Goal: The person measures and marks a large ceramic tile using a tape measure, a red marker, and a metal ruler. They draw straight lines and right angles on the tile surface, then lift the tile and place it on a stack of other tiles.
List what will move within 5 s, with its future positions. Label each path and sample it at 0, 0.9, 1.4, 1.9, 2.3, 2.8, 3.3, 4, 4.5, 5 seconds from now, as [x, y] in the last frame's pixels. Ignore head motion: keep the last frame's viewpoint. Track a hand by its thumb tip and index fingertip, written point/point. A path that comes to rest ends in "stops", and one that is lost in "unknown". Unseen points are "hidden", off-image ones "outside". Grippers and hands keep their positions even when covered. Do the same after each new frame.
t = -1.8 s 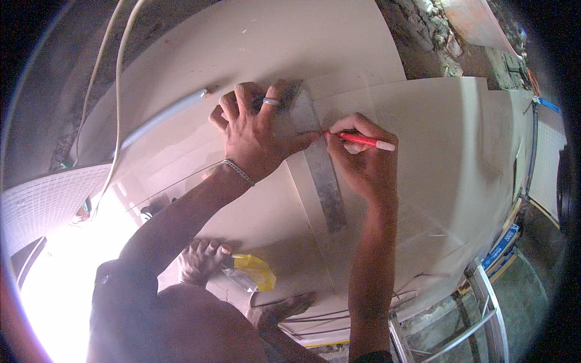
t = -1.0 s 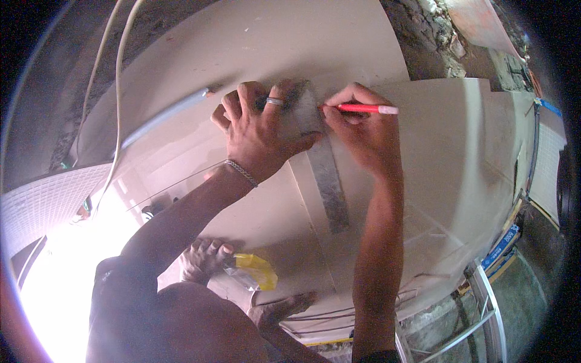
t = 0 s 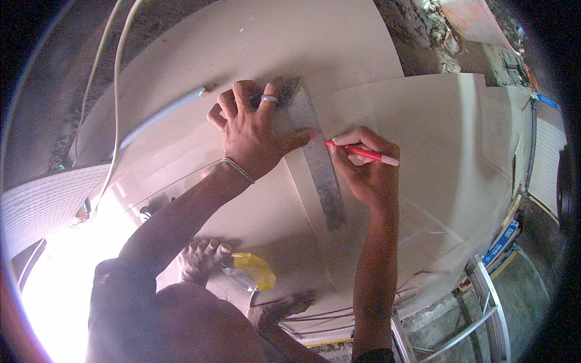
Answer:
red marker pen: [363, 152] [359, 109] [354, 109] [361, 140] [362, 138] [361, 97] [354, 105] [361, 142] [366, 153] [391, 237]
left hand: [309, 135]/[274, 83] [307, 135]/[280, 83] [307, 135]/[281, 81] [306, 134]/[277, 83] [307, 135]/[278, 82] [307, 134]/[280, 81] [307, 132]/[277, 80] [309, 135]/[274, 81] [309, 130]/[275, 77] [285, 109]/[271, 80]
right hand: [334, 146]/[340, 143] [326, 102]/[330, 99] [326, 105]/[328, 102] [333, 136]/[337, 133] [333, 139]/[338, 138] [325, 91]/[330, 90] [321, 101]/[325, 99] [332, 132]/[337, 130] [342, 145]/[346, 140] [394, 227]/[388, 215]

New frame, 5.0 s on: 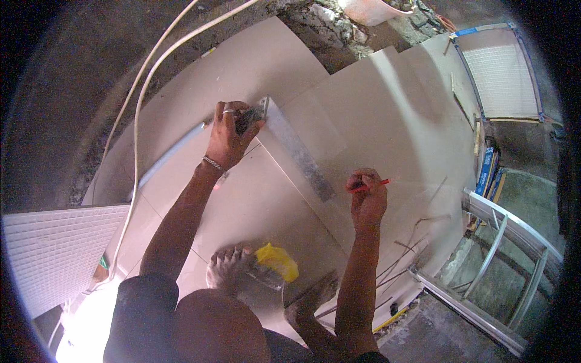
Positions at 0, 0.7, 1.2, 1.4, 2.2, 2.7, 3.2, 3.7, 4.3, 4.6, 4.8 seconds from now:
red marker pen: [369, 185] [391, 204] [398, 161] [387, 151] [373, 121] [360, 103] [355, 121] [341, 124] [387, 148] [350, 119] [358, 116]
metal try square ruler: [290, 145] [290, 190] [305, 179] [302, 173] [303, 160] [308, 140] [305, 148] stops
left hand: [260, 125]/[246, 109] [236, 203]/[235, 187] [252, 212]/[252, 190] [263, 215]/[256, 188] [266, 197]/[262, 191] [280, 181]/[268, 178] [280, 181]/[271, 177] [277, 179]/[268, 172] [281, 182]/[270, 173] [283, 175]/[265, 170] [287, 173]/[263, 170]
right hand: [367, 176]/[359, 171] [364, 206]/[367, 199] [379, 168]/[384, 164] [369, 160]/[371, 155] [354, 131]/[358, 120] [343, 117]/[352, 103] [329, 131]/[346, 126] [320, 137]/[341, 113] [363, 155]/[372, 138] [328, 127]/[348, 110] [333, 123]/[358, 105]

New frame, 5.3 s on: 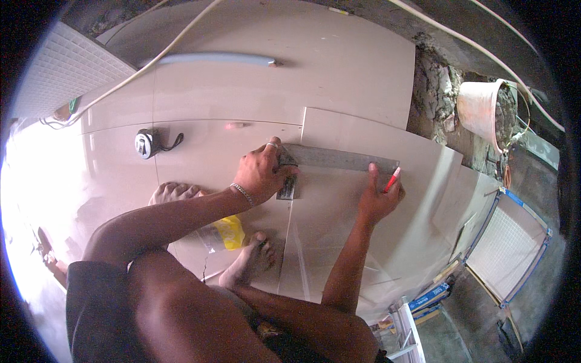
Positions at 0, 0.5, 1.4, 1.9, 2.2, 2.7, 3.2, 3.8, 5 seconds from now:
red marker pen: [392, 180] [391, 177] [391, 174] [394, 175] [413, 199] [349, 150] [344, 144] [334, 144] [344, 138]
metal try square ruler: [332, 159] [332, 157] [332, 157] [333, 157] [333, 158] [319, 156] [315, 157] [310, 156] [320, 156]
right hand: [370, 166]/[398, 171] [370, 162]/[397, 170] [371, 162]/[399, 169] [372, 162]/[399, 169] [401, 175]/[409, 177] [329, 143]/[328, 145] [320, 146]/[324, 143] [311, 146]/[316, 143] [321, 143]/[324, 139]

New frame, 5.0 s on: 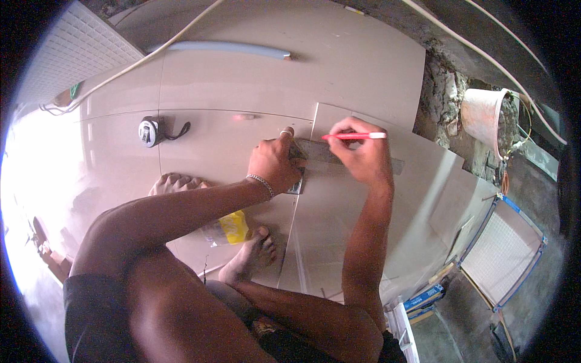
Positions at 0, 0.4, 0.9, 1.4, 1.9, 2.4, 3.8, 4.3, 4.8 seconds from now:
red marker pen: [354, 136] [343, 136] [373, 140] [369, 140] [364, 136] [369, 137] [336, 130] [366, 135] [370, 137]
right hand: [331, 139]/[334, 135] [325, 141]/[329, 138] [354, 145]/[357, 142] [351, 146]/[353, 143] [345, 144]/[348, 140] [352, 145]/[354, 141] [320, 143]/[322, 136] [348, 145]/[352, 141] [351, 147]/[356, 143]

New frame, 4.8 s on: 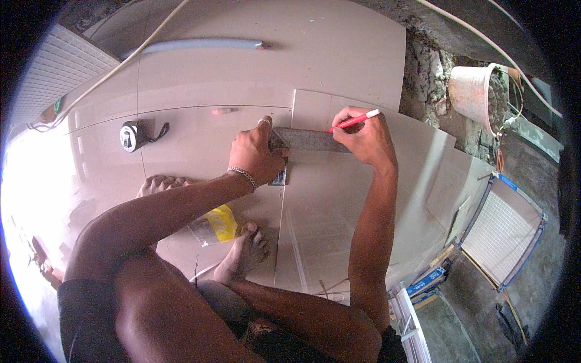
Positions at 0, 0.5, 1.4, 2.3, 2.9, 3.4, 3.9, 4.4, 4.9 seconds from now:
red marker pen: [354, 121] [358, 120] [409, 145] [393, 143] [352, 165] [301, 190] [257, 187] [251, 177] [319, 171]
metal try square ruler: [320, 141] [321, 141] [338, 143] [348, 166] [333, 250] [287, 261] [248, 184] [240, 156] [230, 149]
left hand: [280, 151]/[267, 132] [282, 151]/[267, 134] [280, 148]/[265, 130] [259, 148]/[251, 137] [173, 168]/[174, 145] [156, 176]/[139, 123] [185, 82]/[213, 56] [190, 67]/[231, 45] [192, 75]/[240, 49]
right hand: [336, 133]/[340, 128] [338, 127]/[341, 124] [390, 135]/[386, 135] [371, 139]/[380, 146] [328, 175]/[329, 176] [282, 215]/[281, 207] [243, 210]/[243, 194] [238, 187]/[251, 178] [309, 175]/[314, 169]

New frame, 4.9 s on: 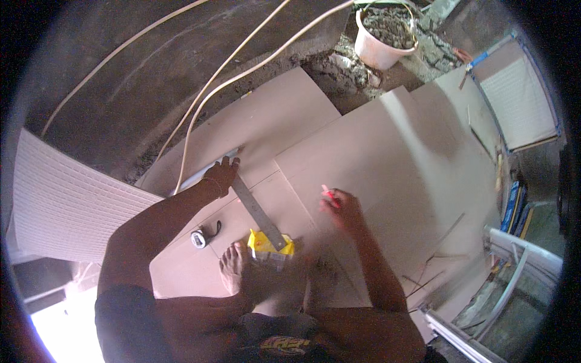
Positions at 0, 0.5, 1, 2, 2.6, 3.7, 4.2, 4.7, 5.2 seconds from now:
red marker pen: [330, 194] [375, 190] [361, 191] [297, 213] [312, 219] [336, 199] [336, 206] [321, 211] [293, 185]
clear pinkish marker cap: hidden hidden hidden hidden hidden [275, 206] [293, 196] hidden hidden
left hand: [218, 190]/[234, 159] [219, 183]/[230, 160] [217, 194]/[222, 164] [248, 199]/[250, 181] [229, 173]/[226, 161] [277, 208]/[272, 207] [285, 185]/[290, 186] [289, 197]/[289, 197] [258, 179]/[256, 178]
right hand: [324, 201]/[327, 196] [366, 194]/[370, 193] [357, 197]/[362, 196] [290, 219]/[291, 222] [303, 212]/[299, 210] [348, 191]/[344, 195] [344, 206]/[345, 203] [327, 216]/[331, 209] [304, 199]/[308, 189]

